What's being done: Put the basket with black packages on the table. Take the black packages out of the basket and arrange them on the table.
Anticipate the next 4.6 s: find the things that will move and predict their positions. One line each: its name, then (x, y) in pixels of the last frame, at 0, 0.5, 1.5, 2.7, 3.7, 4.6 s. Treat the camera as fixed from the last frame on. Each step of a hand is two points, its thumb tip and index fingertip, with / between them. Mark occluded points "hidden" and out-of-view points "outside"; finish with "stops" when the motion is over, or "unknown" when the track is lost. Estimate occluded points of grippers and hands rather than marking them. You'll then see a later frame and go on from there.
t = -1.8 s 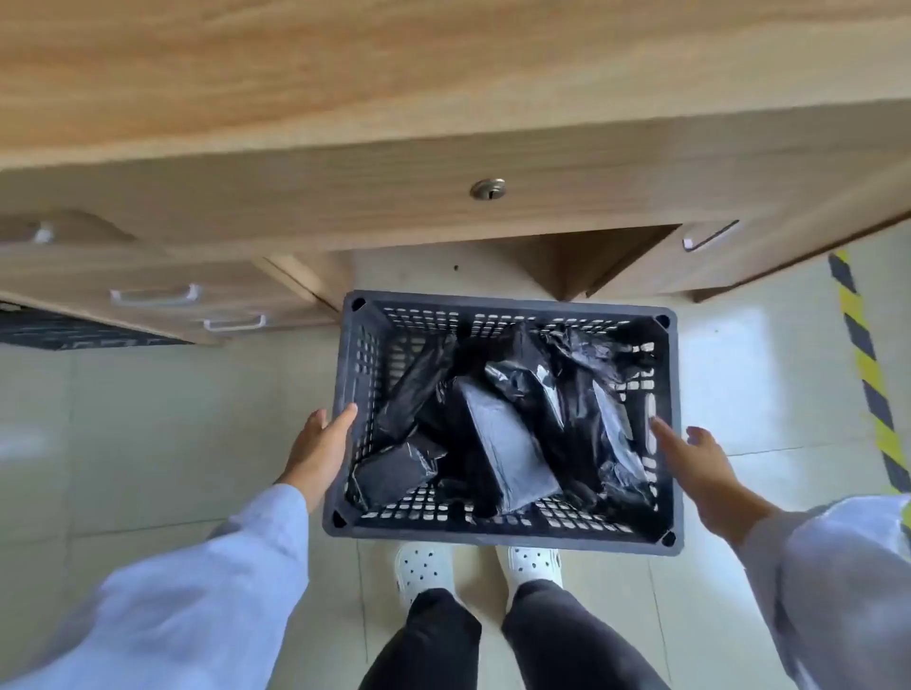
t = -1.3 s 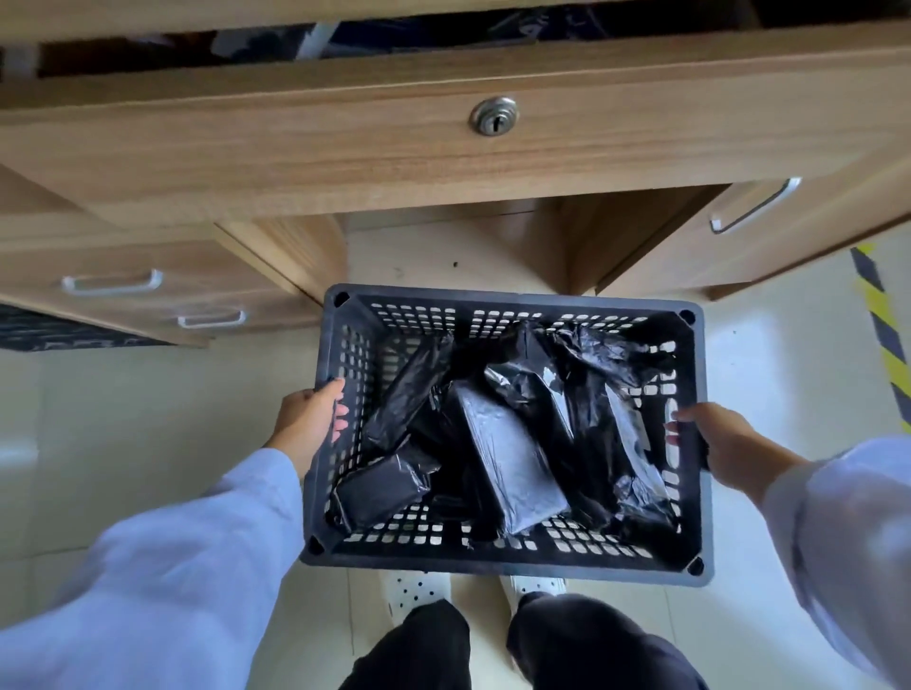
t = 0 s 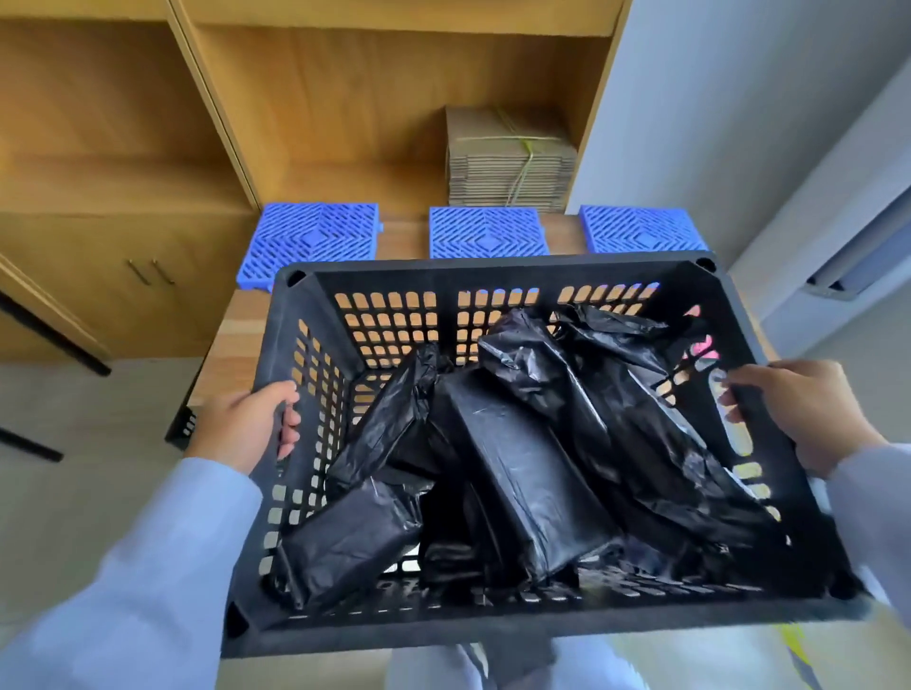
black plastic basket: (520, 448) (524, 312) (506, 288) stops
black package with white label: hidden hidden hidden (543, 190) (706, 174) (635, 227)
left hand: (300, 391)/(303, 403) (354, 265)/(356, 275) (460, 193)/(463, 182) (550, 184)/(560, 183) (668, 210)/(663, 209) (672, 227)/(668, 216)
right hand: (728, 389)/(735, 399) (675, 272)/(676, 280) (591, 272)/(608, 235) (551, 264)/(568, 233) (721, 189)/(708, 191) (649, 228)/(654, 253)

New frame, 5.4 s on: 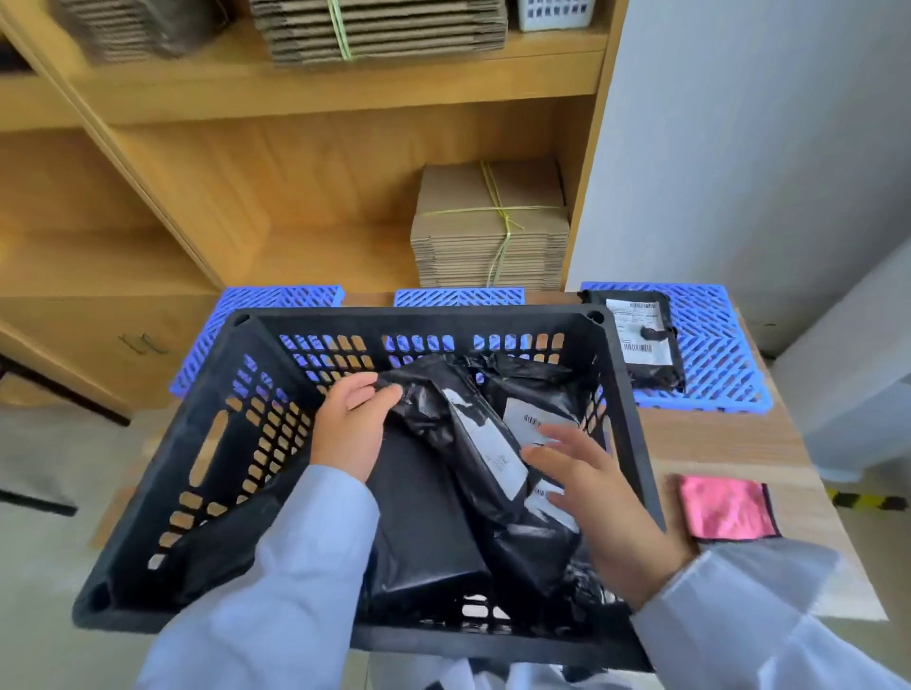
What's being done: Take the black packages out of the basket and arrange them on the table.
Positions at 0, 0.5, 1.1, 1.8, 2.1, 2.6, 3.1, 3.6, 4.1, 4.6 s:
black package with torn label: (463, 434) (471, 430) (452, 414) (400, 404) (355, 460) (397, 394) (431, 242) (410, 312) (415, 315) (413, 296)
left hand: (404, 387)/(388, 375) (444, 374)/(399, 380) (389, 384)/(382, 363) (266, 376)/(279, 352) (233, 371)/(265, 336) (279, 258)/(307, 273) (330, 352)/(310, 292) (334, 347)/(314, 298) (335, 349)/(316, 300) (326, 348)/(304, 294)
right hand: (514, 454)/(526, 431) (509, 467)/(502, 462) (517, 437)/(513, 444) (424, 447)/(471, 410) (365, 464)/(403, 395) (411, 364)/(400, 361) (451, 228)/(451, 228) (422, 307)/(422, 311) (419, 291)/(438, 293) (386, 346)/(384, 347)

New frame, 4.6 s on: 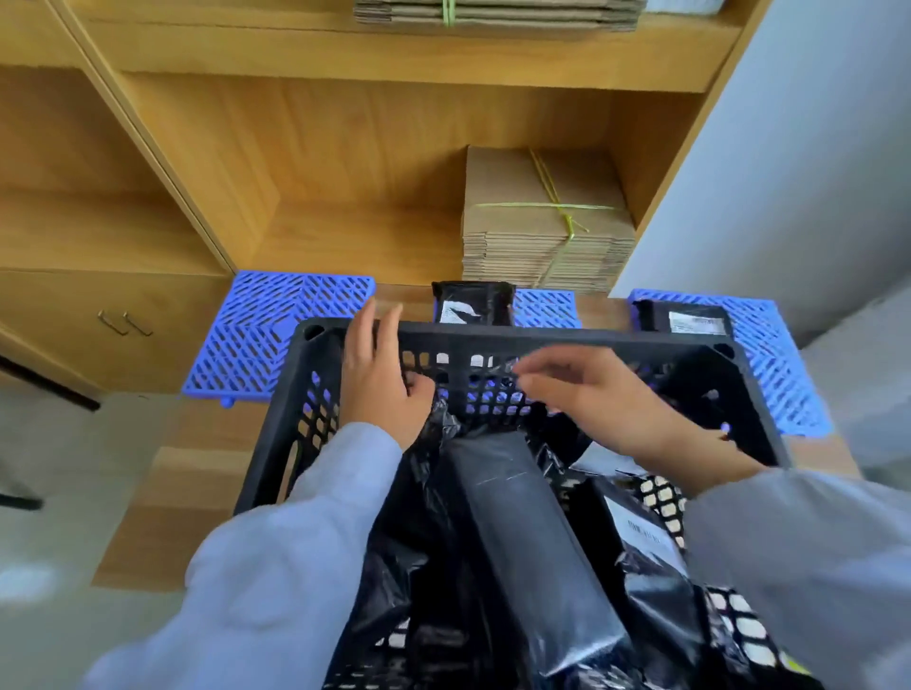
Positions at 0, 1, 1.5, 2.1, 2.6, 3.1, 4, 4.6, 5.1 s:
black package with torn label: (530, 548) (520, 487) (608, 463) (561, 442) (636, 433) (701, 421) (672, 264) (598, 308) (554, 326)
left hand: (418, 374)/(395, 308) (477, 514)/(482, 497) (536, 528)/(551, 491) (577, 437)/(601, 431) (715, 394)/(671, 395) (695, 299)/(648, 305) (701, 324)/(648, 313) (488, 319)/(478, 344) (488, 315)/(475, 346)
right hand: (521, 387)/(515, 387) (519, 588)/(548, 518) (722, 591)/(634, 510) (802, 516)/(692, 504) (849, 530)/(776, 472) (886, 433)/(814, 402) (728, 274)/(708, 272) (620, 307)/(617, 308) (571, 342)/(565, 342)

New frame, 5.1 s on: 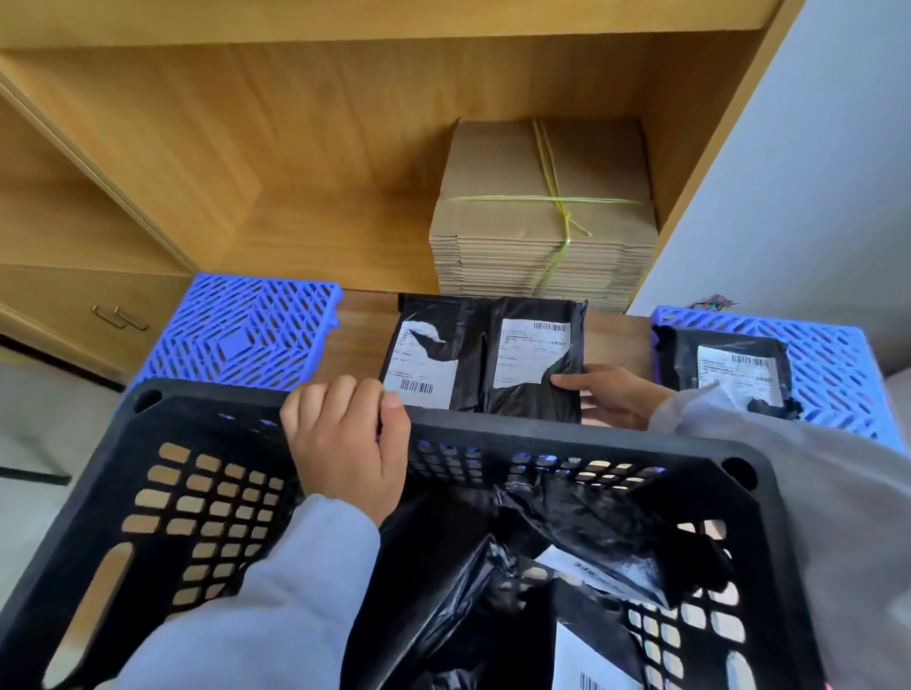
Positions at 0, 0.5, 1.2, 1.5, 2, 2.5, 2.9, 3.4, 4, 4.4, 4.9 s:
black package with torn label: (534, 359) (542, 328) stops
black package with white label: (598, 543) (598, 543) (565, 552) (578, 551) (569, 555) (543, 598) (720, 649) outside outside outside outside
left hand: (375, 385)/(372, 418) (375, 390)/(370, 411) (537, 574)/(505, 496) (575, 575)/(529, 504) (566, 584)/(534, 543) (505, 639)/(466, 518) (651, 590)/(613, 521) outside/(812, 516) outside/(894, 638) outside outside
right hand: (550, 384)/(545, 380) (644, 339)/(632, 336) outside outside/(681, 685) outside/(689, 676) outside/(798, 624) outside outside outside outside outside

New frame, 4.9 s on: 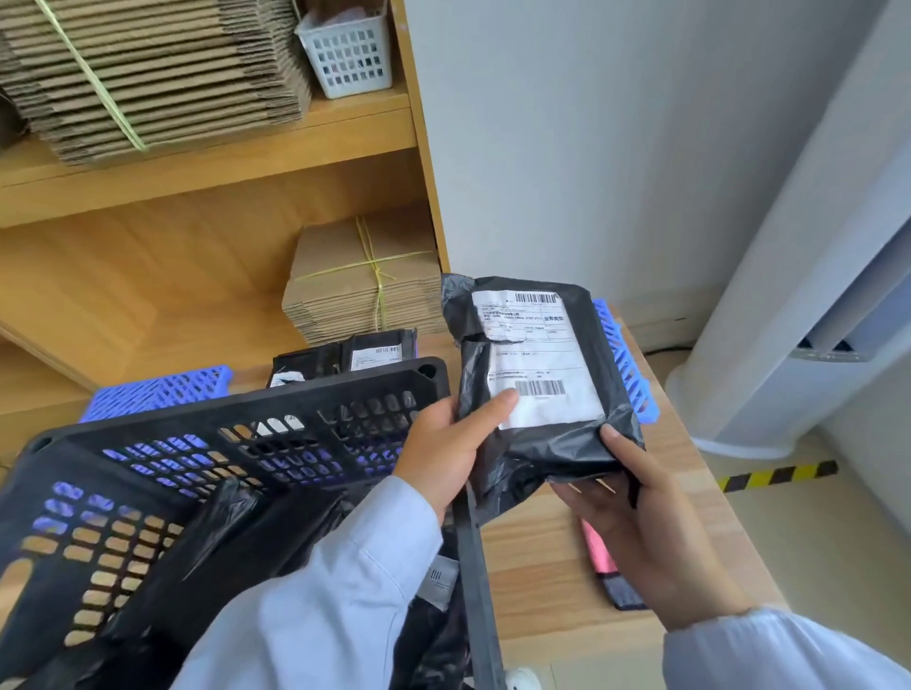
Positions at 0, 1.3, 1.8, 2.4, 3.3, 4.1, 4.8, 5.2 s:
black package with white label: (534, 377) (602, 360) (595, 355) stops
black package with barcode label: (431, 598) (431, 598) (431, 598) (396, 601) (266, 549) (129, 460) (136, 317) (251, 368)
left hand: (516, 395)/(516, 395) (475, 420)/(478, 435) (324, 480)/(333, 476) (168, 621)/(182, 583) (111, 584)/(157, 579) (87, 516)/(108, 496) (101, 328)/(116, 331) (222, 373)/(237, 374)
right hand: (597, 434)/(578, 417) (630, 381)/(662, 380) (488, 412)/(478, 392) outside/(314, 612) (178, 689)/(150, 629) (164, 597)/(103, 566) (294, 351)/(304, 360) (306, 351)/(317, 369)

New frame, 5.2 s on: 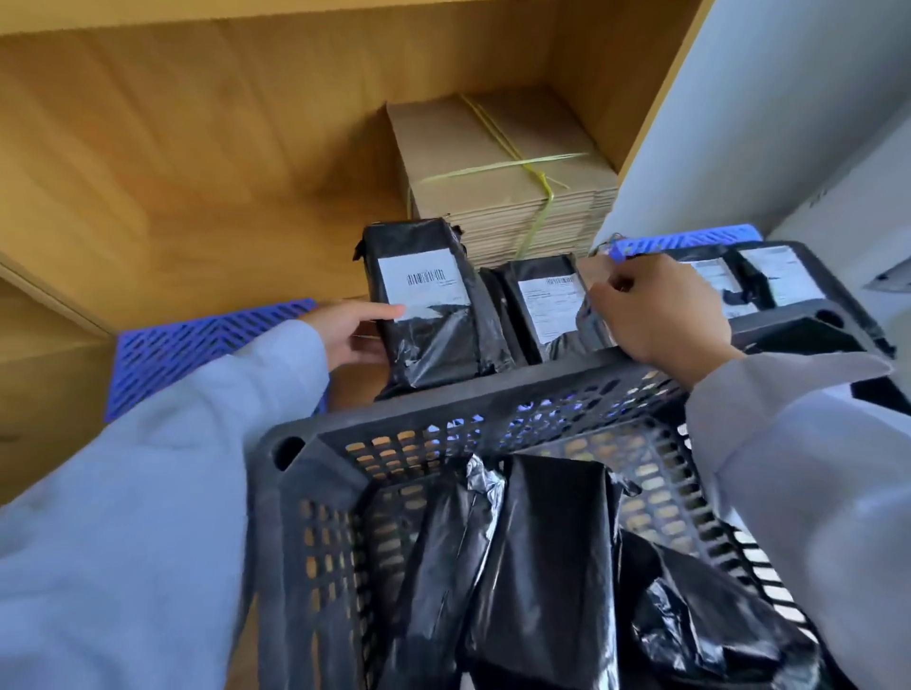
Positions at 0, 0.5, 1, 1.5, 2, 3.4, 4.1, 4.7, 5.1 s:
black package with barcode label: (431, 306) (466, 317) (470, 300) stops
black package with torn label: (548, 569) (548, 569) (548, 569) (548, 569) (566, 535) (619, 567) (663, 478) (702, 442) (642, 246)
left hand: (406, 315)/(407, 314) (444, 332)/(435, 340) (391, 303)/(403, 296) (588, 524)/(572, 490) (636, 652)/(544, 565) outside/(664, 617) (705, 652)/(689, 571) (786, 529)/(705, 488) (611, 263)/(577, 293)
right hand: (608, 287)/(624, 313) (614, 286)/(627, 311) (625, 276)/(643, 307) (649, 353)/(621, 357) (694, 577)/(702, 601) (761, 461)/(744, 484) (843, 488)/(817, 514) (858, 444)/(766, 441) (750, 208)/(694, 225)

